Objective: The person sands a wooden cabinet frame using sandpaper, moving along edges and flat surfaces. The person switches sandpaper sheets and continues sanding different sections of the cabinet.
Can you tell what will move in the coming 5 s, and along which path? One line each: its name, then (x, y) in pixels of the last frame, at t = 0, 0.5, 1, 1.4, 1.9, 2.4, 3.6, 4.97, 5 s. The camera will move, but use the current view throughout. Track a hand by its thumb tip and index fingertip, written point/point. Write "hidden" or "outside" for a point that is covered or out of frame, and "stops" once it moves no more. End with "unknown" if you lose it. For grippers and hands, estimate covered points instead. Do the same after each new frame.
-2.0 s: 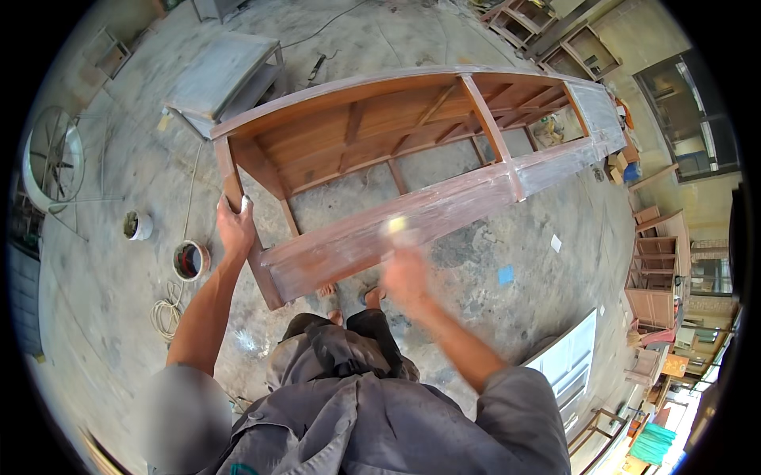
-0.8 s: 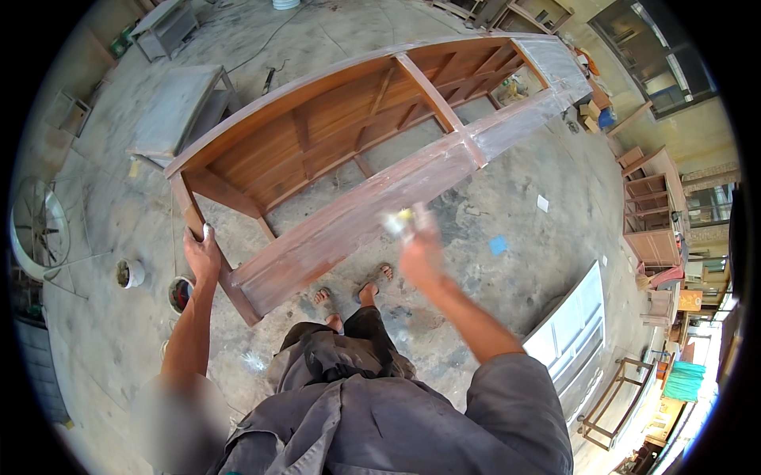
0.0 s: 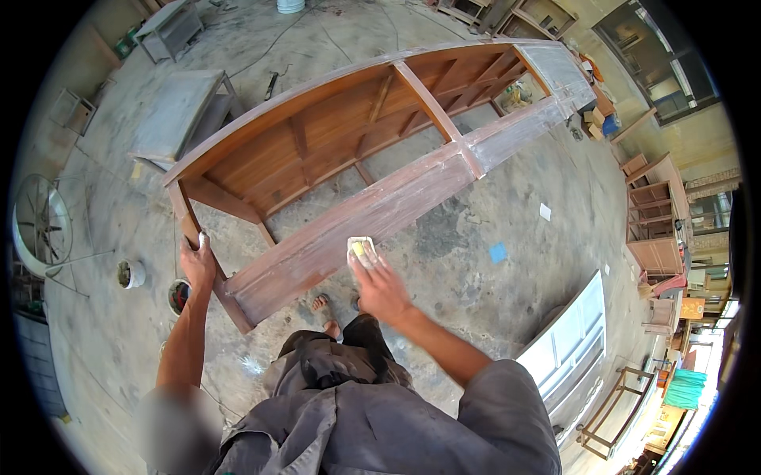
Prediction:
white sandpaper sheet: (360, 252) (411, 208) (363, 227) (339, 244) (325, 246) (320, 241) (298, 264) (363, 250) (365, 250)
small folded yellow sandpaper: (359, 248) (406, 202) (360, 220) (333, 238) (315, 242) (311, 238) (288, 263) (360, 245) (362, 245)
left hand: (203, 234)/(194, 237) (205, 236)/(196, 236) (210, 235)/(199, 236) (214, 229)/(202, 228) (213, 230)/(197, 226) (219, 231)/(199, 228) (219, 229)/(197, 225) (211, 235)/(199, 230) (211, 235)/(200, 230)
right hand: (366, 273)/(359, 248) (388, 250)/(387, 223) (350, 264)/(349, 235) (333, 275)/(325, 248) (350, 254)/(317, 249) (344, 253)/(310, 252) (319, 281)/(290, 271) (318, 310)/(304, 287) (322, 308)/(309, 284)

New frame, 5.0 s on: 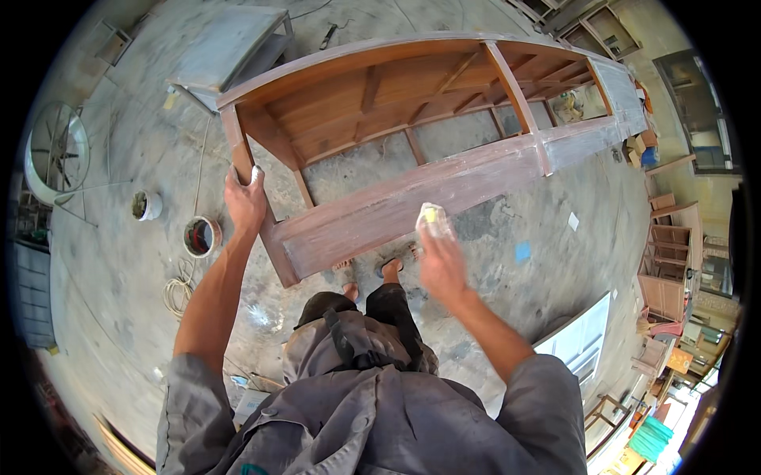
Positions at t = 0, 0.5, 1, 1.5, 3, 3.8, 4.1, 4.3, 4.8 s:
white sandpaper sheet: (433, 221) (348, 255) (445, 206) (522, 177) (500, 174) (467, 187) (398, 220) (383, 216) (377, 235)
small folded yellow sandpaper: (430, 215) (342, 250) (444, 199) (524, 170) (499, 167) (462, 182) (391, 214) hidden hidden
left hand: (259, 174)/(245, 167) (250, 172)/(238, 168) (246, 173)/(235, 168) (238, 175)/(220, 171) (227, 186)/(215, 185) (241, 182)/(224, 184) (249, 176)/(232, 176) (276, 183)/(248, 166) (370, 245)/(371, 239)
right hand: (374, 273)/(366, 245) (345, 288)/(342, 257) (433, 235)/(437, 210) (500, 194)/(509, 180) (492, 187)/(501, 166) (465, 219)/(463, 189) (406, 252)/(394, 226) (392, 223)/(389, 222) (395, 220)/(391, 229)

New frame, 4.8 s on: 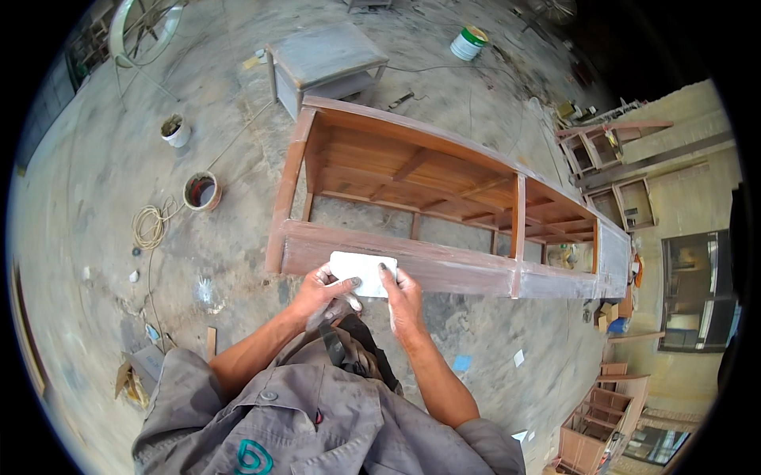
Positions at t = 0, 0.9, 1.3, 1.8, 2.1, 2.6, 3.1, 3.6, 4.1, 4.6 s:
white sandpaper sheet: (363, 273) (280, 280) (302, 285) (296, 276) (288, 278) (291, 295) (303, 256) (302, 255) (296, 277) (290, 295)
left hand: (355, 277)/(356, 274) (292, 291)/(279, 263) (309, 297)/(284, 271) (301, 294)/(287, 262) (296, 298)/(284, 264) (306, 314)/(294, 277) (305, 279)/(296, 243) (299, 273)/(292, 242) (296, 295)/(291, 261) (297, 310)/(269, 281)
right hand: (383, 269)/(375, 275) (434, 213)/(435, 212) stops

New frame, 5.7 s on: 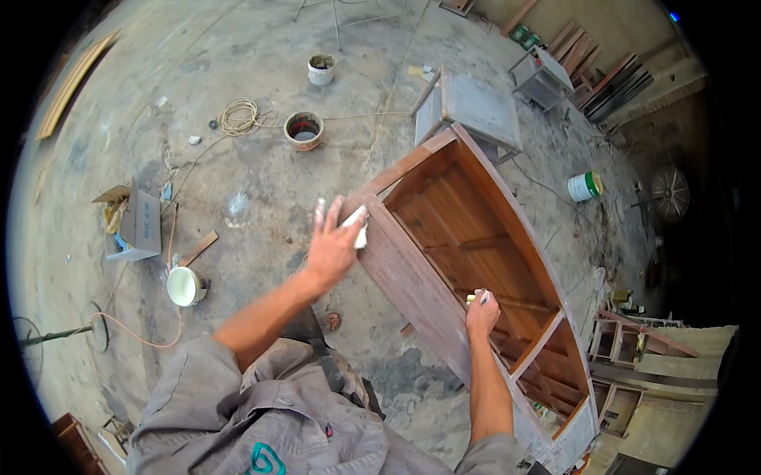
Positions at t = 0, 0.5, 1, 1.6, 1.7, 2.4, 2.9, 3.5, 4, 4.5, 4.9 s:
white sandpaper sheet: (357, 228) (359, 238) (373, 275) (354, 264) (344, 254) (372, 293) (335, 240) (354, 228) (385, 271) (366, 252) (383, 282)
left hand: (353, 243)/(366, 215) (349, 256)/(365, 225) (359, 289)/(379, 260) (345, 280)/(362, 250) (337, 276)/(355, 244) (360, 309)/(383, 282) (328, 257)/(345, 228) (343, 246)/(361, 217) (368, 280)/(389, 258) (359, 273)/(377, 246) (371, 295)/(391, 271)

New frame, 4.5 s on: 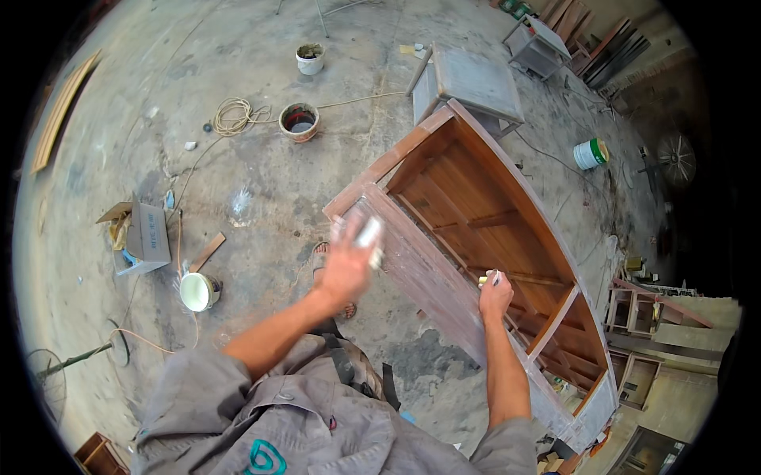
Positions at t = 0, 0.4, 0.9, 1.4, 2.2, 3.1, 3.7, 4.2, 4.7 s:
white sandpaper sheet: (372, 241) (393, 270) (351, 246) (362, 260) (361, 258) (397, 230) (352, 200) (341, 211) (327, 224)
left hand: (367, 263)/(383, 234) (381, 284)/(399, 259) (347, 267)/(363, 236) (353, 277)/(373, 250) (359, 276)/(374, 252) (383, 244)/(412, 225) (339, 221)/(359, 191) (335, 230)/(347, 196) (321, 241)/(334, 212)

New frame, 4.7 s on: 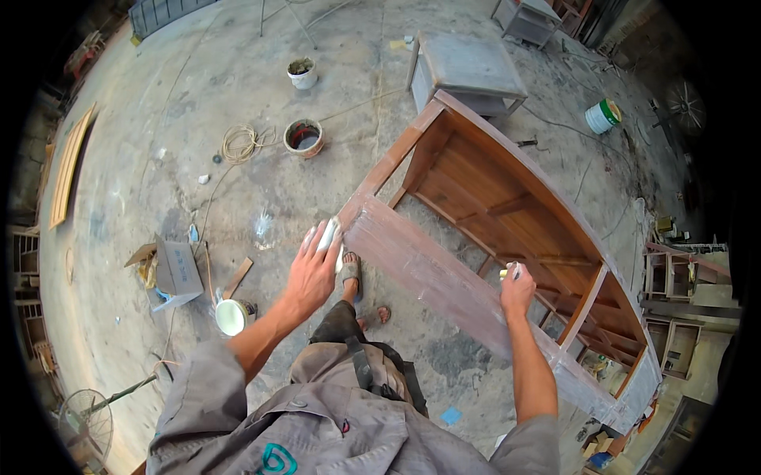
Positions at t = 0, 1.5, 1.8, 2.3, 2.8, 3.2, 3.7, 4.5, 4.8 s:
white sandpaper sheet: (333, 243) (348, 218) (317, 238) (349, 207) (413, 142) (411, 138) (354, 195) (429, 115) (425, 115)
small folded yellow sandpaper: (505, 273) (507, 270) (505, 271) (471, 250) (474, 257) stops
left hand: (331, 260)/(338, 230) (338, 249)/(347, 215) (311, 263)/(319, 224) (333, 215)/(372, 201) (391, 129)/(430, 136) (385, 137)/(422, 141) (342, 173)/(370, 190) (413, 114)/(439, 116) (407, 114)/(434, 115)
right hand: (512, 266)/(512, 271) (514, 262)/(514, 268) (512, 262)/(512, 265) (472, 249)/(475, 253) (472, 254)/(475, 261) stops

